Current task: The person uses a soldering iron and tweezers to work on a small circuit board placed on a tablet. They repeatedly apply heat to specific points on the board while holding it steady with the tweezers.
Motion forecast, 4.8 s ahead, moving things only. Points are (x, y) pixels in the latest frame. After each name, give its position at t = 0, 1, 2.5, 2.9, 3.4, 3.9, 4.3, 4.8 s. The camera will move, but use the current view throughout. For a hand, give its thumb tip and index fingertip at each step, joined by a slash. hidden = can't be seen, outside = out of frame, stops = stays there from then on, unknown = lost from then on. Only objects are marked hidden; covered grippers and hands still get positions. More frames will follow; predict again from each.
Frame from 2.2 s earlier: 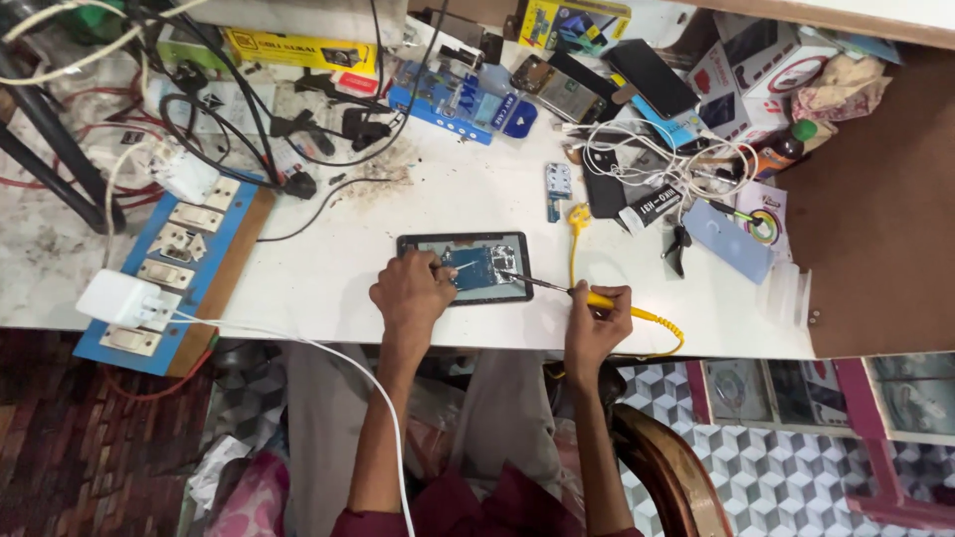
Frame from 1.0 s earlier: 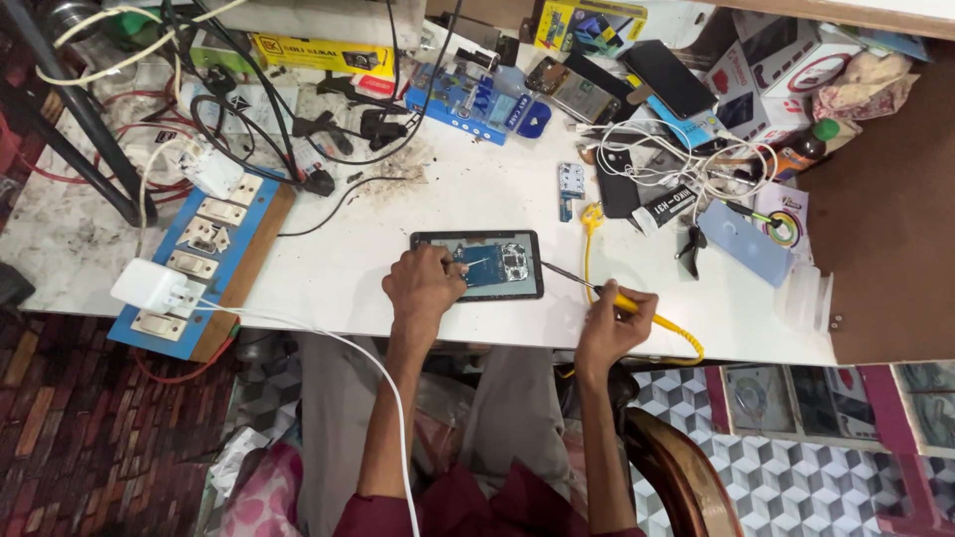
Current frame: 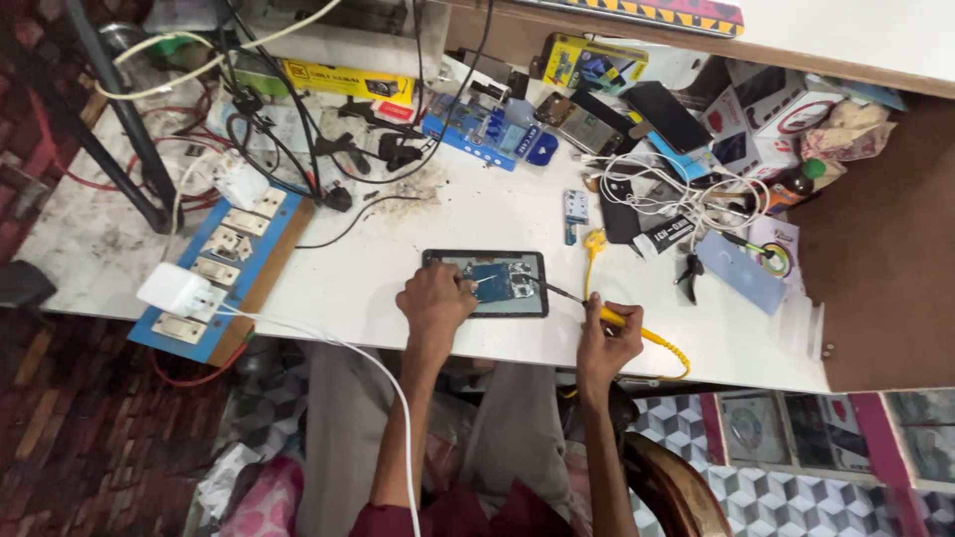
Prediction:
yellow soldering iron: (600, 310) (604, 320) (602, 321) (604, 316) (600, 327) (594, 332) (594, 328) (593, 318)
left hand: (469, 286)/(459, 284) (467, 284)/(457, 283) (468, 284)/(455, 289) (466, 282)/(454, 288) (466, 293)/(454, 295) (461, 289)/(448, 291) (453, 320)/(451, 277) (449, 308)/(456, 280)
right hand: (596, 294)/(603, 309) (602, 303)/(612, 318) (604, 307)/(613, 322) (604, 301)/(611, 318) (599, 308)/(603, 324) (593, 315)/(597, 334) (590, 309)/(598, 331) (591, 305)/(602, 326)

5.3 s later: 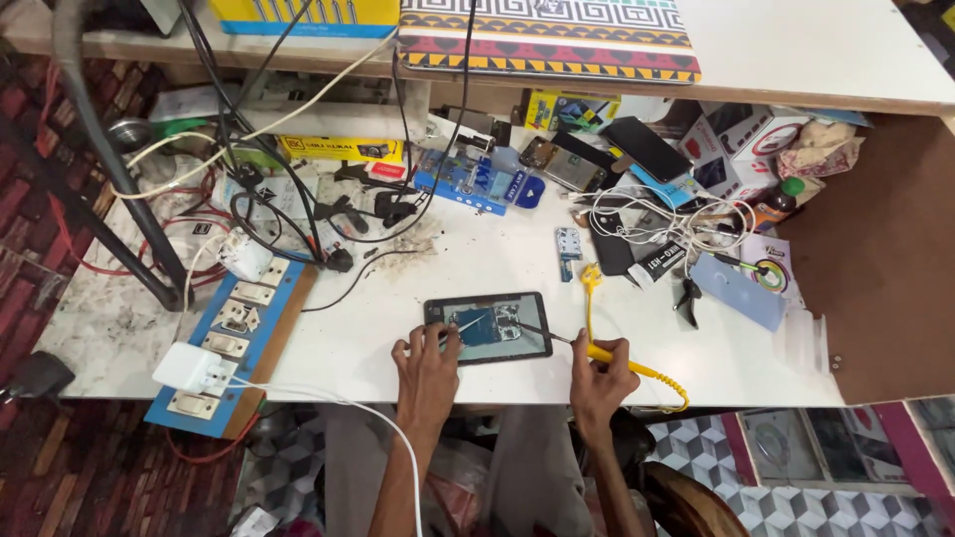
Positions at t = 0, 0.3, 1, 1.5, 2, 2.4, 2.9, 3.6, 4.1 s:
metal tweezers: (464, 327) (462, 323) (453, 328) (442, 325) (438, 323) (438, 320) (442, 319) (444, 318) (452, 318)
left hand: (458, 352)/(454, 326) (478, 367)/(453, 320) (433, 360)/(422, 318) (414, 369)/(426, 324) (412, 353)/(425, 323) (418, 350)/(428, 319) (416, 347)/(432, 316) stops

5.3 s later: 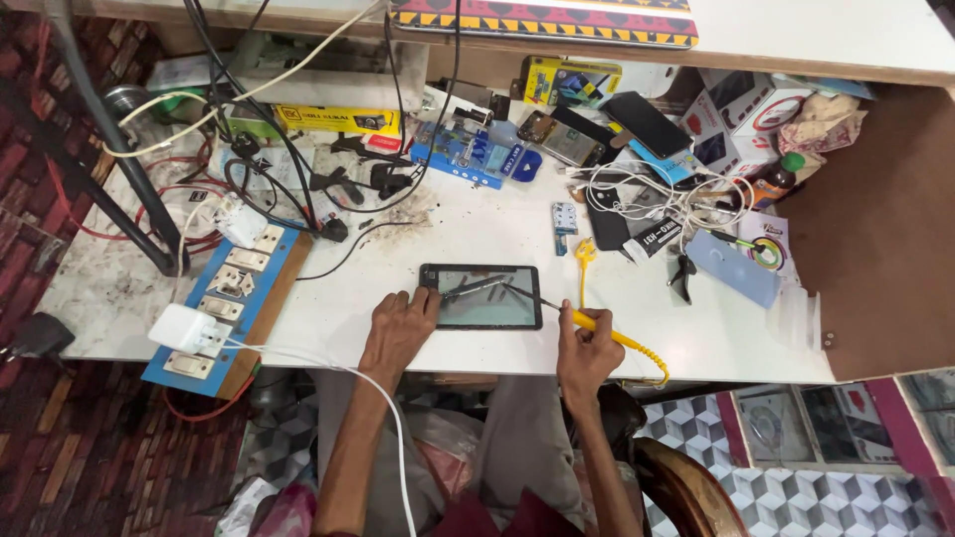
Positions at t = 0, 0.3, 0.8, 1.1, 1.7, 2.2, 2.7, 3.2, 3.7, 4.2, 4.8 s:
yellow soldering iron: (575, 316) (575, 316) (615, 319) (607, 308) (587, 317) (586, 313) (578, 314) (582, 307) (569, 311) stops
blue phone circuit board: (476, 286) (477, 286) (474, 292) (474, 295) (472, 291) (476, 299) stops
right hand: (566, 305)/(580, 317) (568, 308)/(581, 322) (612, 304)/(615, 317) (591, 302)/(608, 311) (578, 309)/(596, 316) (576, 308)/(591, 312) (567, 309)/(584, 316) (570, 298)/(585, 307) (559, 303)/(577, 312) stops

